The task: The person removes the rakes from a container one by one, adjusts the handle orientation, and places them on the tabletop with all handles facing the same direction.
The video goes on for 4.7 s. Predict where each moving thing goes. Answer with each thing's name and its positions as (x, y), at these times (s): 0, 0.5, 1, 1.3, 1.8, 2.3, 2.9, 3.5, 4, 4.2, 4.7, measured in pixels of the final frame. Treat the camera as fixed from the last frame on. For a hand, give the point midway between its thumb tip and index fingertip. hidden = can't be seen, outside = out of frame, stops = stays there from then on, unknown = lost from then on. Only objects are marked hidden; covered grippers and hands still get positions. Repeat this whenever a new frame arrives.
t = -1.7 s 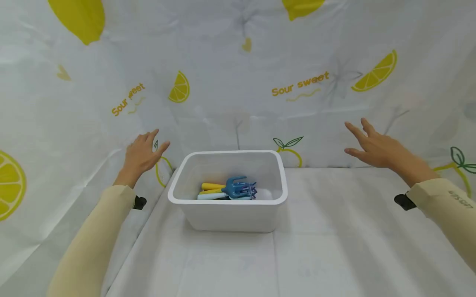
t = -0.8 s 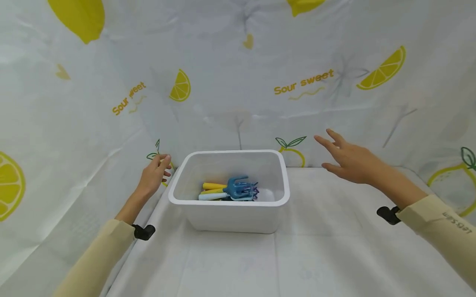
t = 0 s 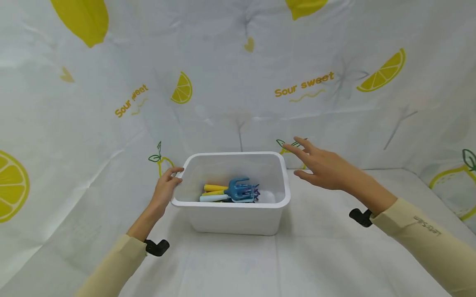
right hand: (297, 160) (277, 157) (255, 154) (246, 153) (232, 159) (219, 172) (223, 184) (222, 194) stops

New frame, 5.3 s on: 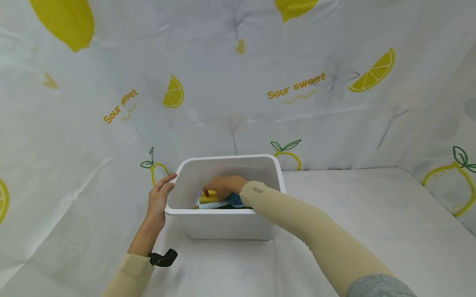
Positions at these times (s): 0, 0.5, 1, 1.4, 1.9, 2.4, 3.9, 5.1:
blue hand rake with yellow handle: (225, 197) (224, 197) (222, 194) (220, 184) (218, 177) (225, 167) (278, 159) (318, 160)
right hand: (218, 198) (214, 197) (213, 194) (208, 187) (207, 180) (214, 169) (265, 161) (310, 161)

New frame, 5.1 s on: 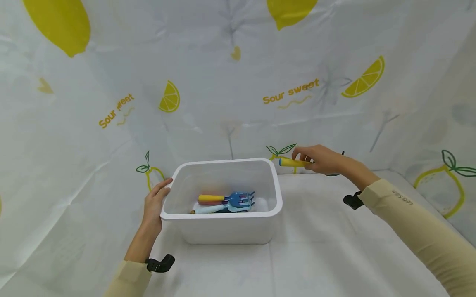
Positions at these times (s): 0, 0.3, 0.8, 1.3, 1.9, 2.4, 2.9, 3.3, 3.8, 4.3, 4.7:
blue hand rake with yellow handle: (312, 163) (318, 169) (320, 179) (314, 187) (312, 192) stops
right hand: (305, 164) (311, 169) (312, 180) (308, 188) (309, 192) (309, 190) (309, 174) (300, 159) (282, 153) (258, 159) (237, 165)

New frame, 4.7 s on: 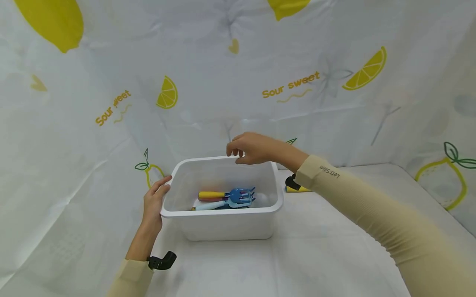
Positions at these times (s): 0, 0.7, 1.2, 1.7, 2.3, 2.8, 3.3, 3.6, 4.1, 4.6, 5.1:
blue hand rake with yellow handle: (226, 195) (226, 195) (226, 195) (226, 195) (226, 197) (226, 199) (226, 198) (225, 197) (222, 191) (219, 184) (218, 184)
right hand: (237, 162) (217, 177) (214, 185) (212, 188) (217, 197) (220, 200) (221, 200) (218, 198) (215, 193) (210, 185) (209, 185)

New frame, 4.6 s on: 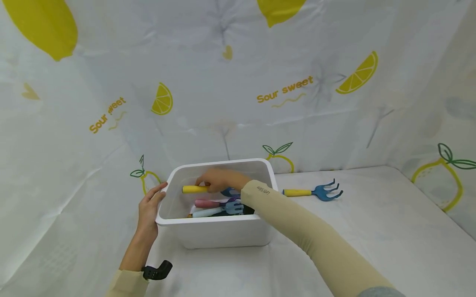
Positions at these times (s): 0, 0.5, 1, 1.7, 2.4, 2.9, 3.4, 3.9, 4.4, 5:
blue hand rake with yellow handle: (215, 189) (214, 189) (214, 188) (214, 183) (215, 174) (224, 169) (241, 167) (262, 166) (279, 164) (305, 167)
right hand: (206, 191) (205, 190) (205, 189) (203, 184) (204, 177) (214, 172) (231, 170) (252, 171) (270, 168) (295, 170)

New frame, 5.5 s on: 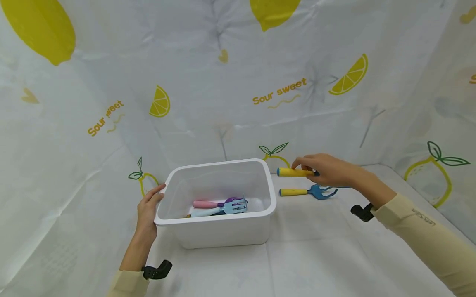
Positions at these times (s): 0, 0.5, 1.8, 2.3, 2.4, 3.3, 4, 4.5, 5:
blue hand rake with yellow handle: (315, 173) (319, 188) (316, 209) stops
right hand: (306, 176) (312, 191) (309, 209) (308, 208) (308, 208) (305, 197) (290, 174) (265, 169) (236, 169)

